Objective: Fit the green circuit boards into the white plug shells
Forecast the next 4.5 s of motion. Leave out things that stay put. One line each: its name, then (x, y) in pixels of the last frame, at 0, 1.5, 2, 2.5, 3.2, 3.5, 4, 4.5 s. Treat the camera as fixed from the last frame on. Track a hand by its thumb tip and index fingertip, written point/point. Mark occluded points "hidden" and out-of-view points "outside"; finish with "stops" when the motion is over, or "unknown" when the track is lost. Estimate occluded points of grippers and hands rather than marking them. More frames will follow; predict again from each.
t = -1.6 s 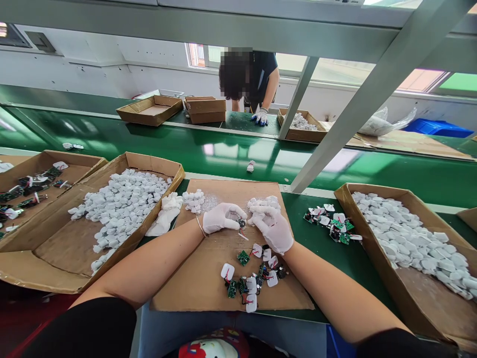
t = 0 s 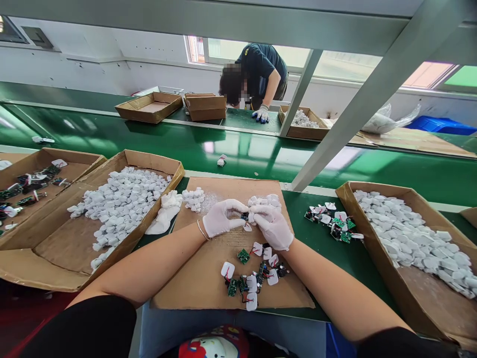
green circuit board with wired white plate: (245, 216) (245, 221) (244, 223) (243, 225) (247, 230) (246, 230) hidden hidden
white plug shell: (252, 217) (250, 220) (249, 222) (248, 225) (251, 230) (250, 228) (249, 231) hidden
left hand: (246, 224)/(245, 212) (249, 226)/(252, 213) (257, 238)/(261, 223) (253, 236)/(259, 218) (257, 241)/(257, 226) (256, 240)/(257, 225) (256, 238)/(261, 225) (250, 231)/(261, 228)
right hand: (254, 216)/(251, 211) (250, 219)/(244, 219) (244, 229)/(242, 227) (250, 225)/(247, 229) (248, 233)/(243, 229) (247, 234)/(246, 230) (250, 234)/(245, 227) (251, 233)/(242, 225)

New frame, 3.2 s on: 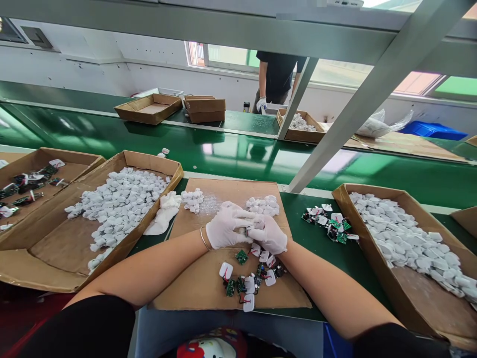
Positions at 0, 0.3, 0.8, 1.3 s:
left hand: (255, 242)/(255, 227) (254, 240)/(255, 226) (254, 238)/(259, 226) (248, 232)/(260, 229)

